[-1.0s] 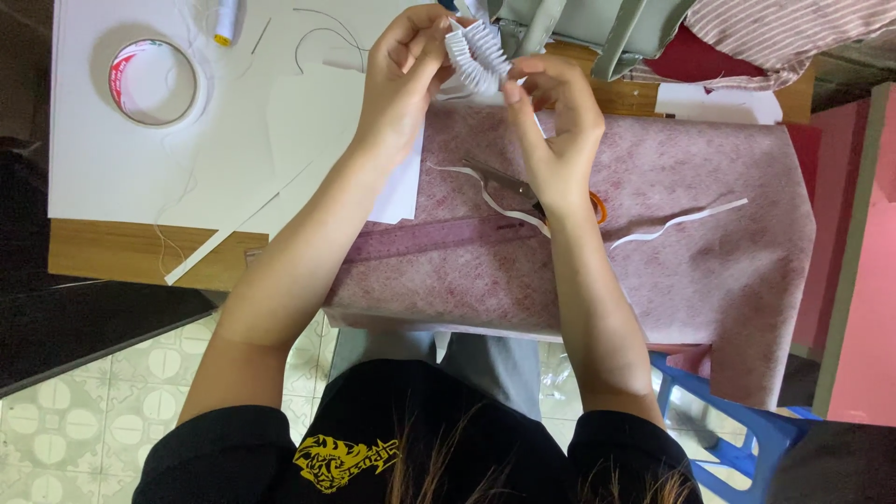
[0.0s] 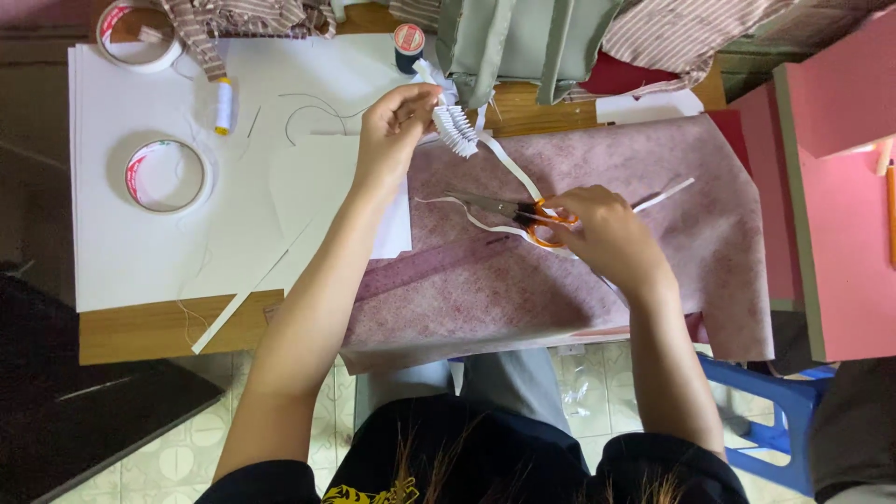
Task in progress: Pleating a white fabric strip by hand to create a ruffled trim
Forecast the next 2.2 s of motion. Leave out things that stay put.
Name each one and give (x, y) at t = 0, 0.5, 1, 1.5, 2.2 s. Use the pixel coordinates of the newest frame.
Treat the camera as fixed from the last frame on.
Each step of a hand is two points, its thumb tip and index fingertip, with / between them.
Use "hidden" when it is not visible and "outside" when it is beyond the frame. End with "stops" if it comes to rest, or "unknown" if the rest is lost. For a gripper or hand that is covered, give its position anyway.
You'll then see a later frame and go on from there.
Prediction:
white pleated fabric strip: (454, 126) (445, 97) (377, 48) (401, 257) (412, 254)
orange-handled scissors: (524, 214) (541, 204) (639, 295) (551, 344) (553, 365)
left hand: (432, 100)/(440, 91) (423, 102)/(418, 69) (367, 65)/outside (383, 290)/(374, 272) (222, 196)/(200, 195)
right hand: (560, 229)/(543, 211) (567, 226)/(573, 207) (609, 308)/(608, 292) (544, 375)/(504, 350) (542, 389)/(521, 375)

